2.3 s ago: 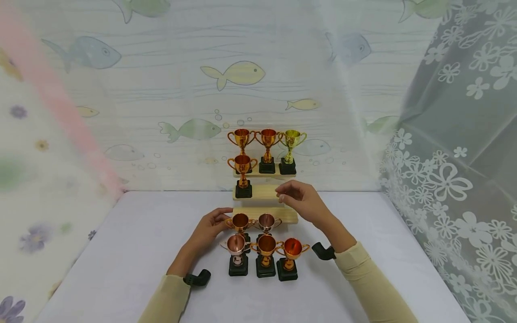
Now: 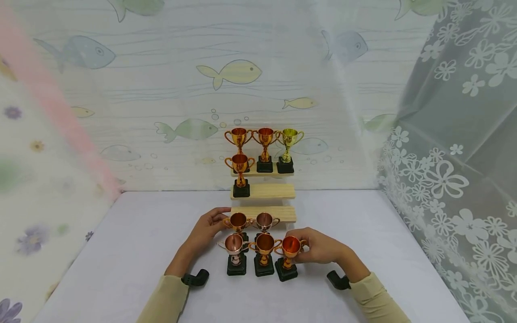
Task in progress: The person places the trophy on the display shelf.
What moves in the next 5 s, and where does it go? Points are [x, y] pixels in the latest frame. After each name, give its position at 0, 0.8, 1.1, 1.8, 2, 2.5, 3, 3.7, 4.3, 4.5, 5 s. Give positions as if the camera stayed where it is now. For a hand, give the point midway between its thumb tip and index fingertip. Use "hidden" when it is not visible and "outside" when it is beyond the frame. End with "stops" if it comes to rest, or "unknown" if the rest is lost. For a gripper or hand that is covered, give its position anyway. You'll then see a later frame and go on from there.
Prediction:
gold trophy with red interior: [288, 257] [294, 246] [295, 234] [293, 200] [290, 192] [282, 181] [275, 176] [270, 173] stops
right hand: [285, 257] [291, 246] [291, 234] [288, 204] [286, 195] [279, 182] [272, 178] [267, 176] stops

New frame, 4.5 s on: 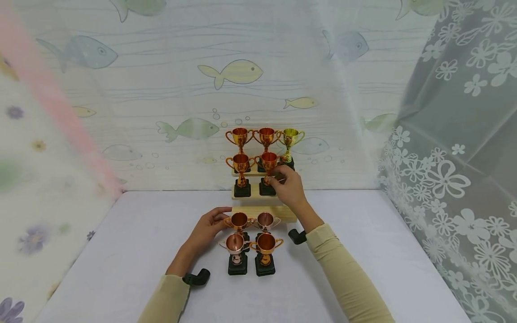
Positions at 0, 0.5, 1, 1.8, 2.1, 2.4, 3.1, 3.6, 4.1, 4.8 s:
right hand: [266, 176] [265, 176] [266, 174] [276, 198] [273, 206] [271, 219] [264, 230] [264, 231] [266, 231] [270, 225]

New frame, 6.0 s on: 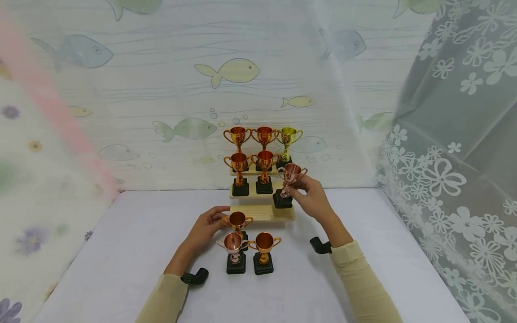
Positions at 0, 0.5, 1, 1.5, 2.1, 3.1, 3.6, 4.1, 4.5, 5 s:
rose gold trophy: [288, 184] [289, 177] stops
right hand: [284, 187] [285, 178] [284, 176] [284, 176] [291, 183] [273, 230] [261, 254] [260, 255] [260, 251] [262, 243]

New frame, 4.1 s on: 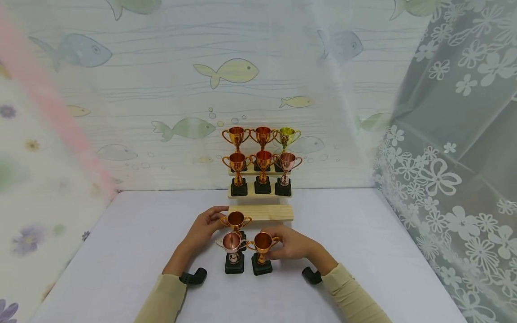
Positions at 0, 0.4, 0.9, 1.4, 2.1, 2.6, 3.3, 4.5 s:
orange gold trophy: [262, 252] [262, 251] [264, 244] [267, 224] [260, 205] [249, 200] [242, 197] [239, 197]
right hand: [259, 254] [258, 251] [260, 243] [263, 224] [257, 205] [247, 200] [239, 200] [249, 204]

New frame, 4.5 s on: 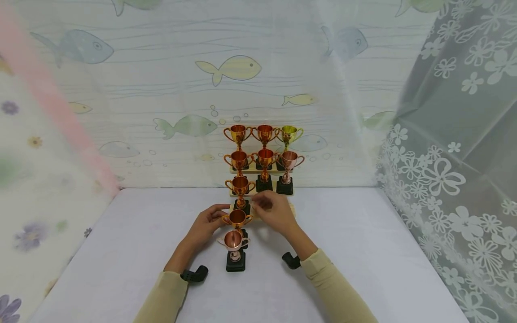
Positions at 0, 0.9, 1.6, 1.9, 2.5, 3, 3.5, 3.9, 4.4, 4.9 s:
orange gold trophy: [238, 226] [238, 226] [238, 225] [238, 225] [240, 225] [247, 221] [254, 214] [261, 208] [263, 203] [266, 199]
right hand: [251, 203] [242, 228] [239, 229] [238, 227] [237, 227] [243, 223] [252, 214] [257, 209] [260, 204] [263, 201]

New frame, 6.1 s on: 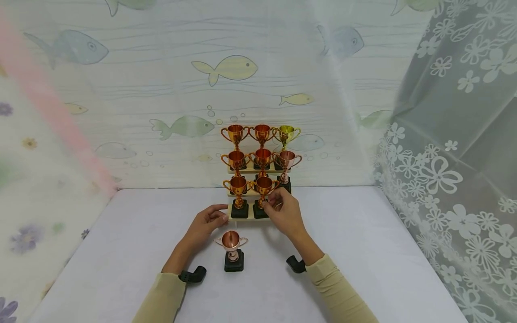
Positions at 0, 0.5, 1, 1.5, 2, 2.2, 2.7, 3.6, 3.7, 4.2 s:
rose gold trophy: [233, 250] [233, 250] [232, 251] [238, 246] [251, 235] [256, 232] [275, 220] [288, 201] stops
right hand: [264, 202] [245, 230] [228, 252] [233, 245] [245, 233] [251, 230] [271, 220] [288, 202] [287, 202] [286, 199]

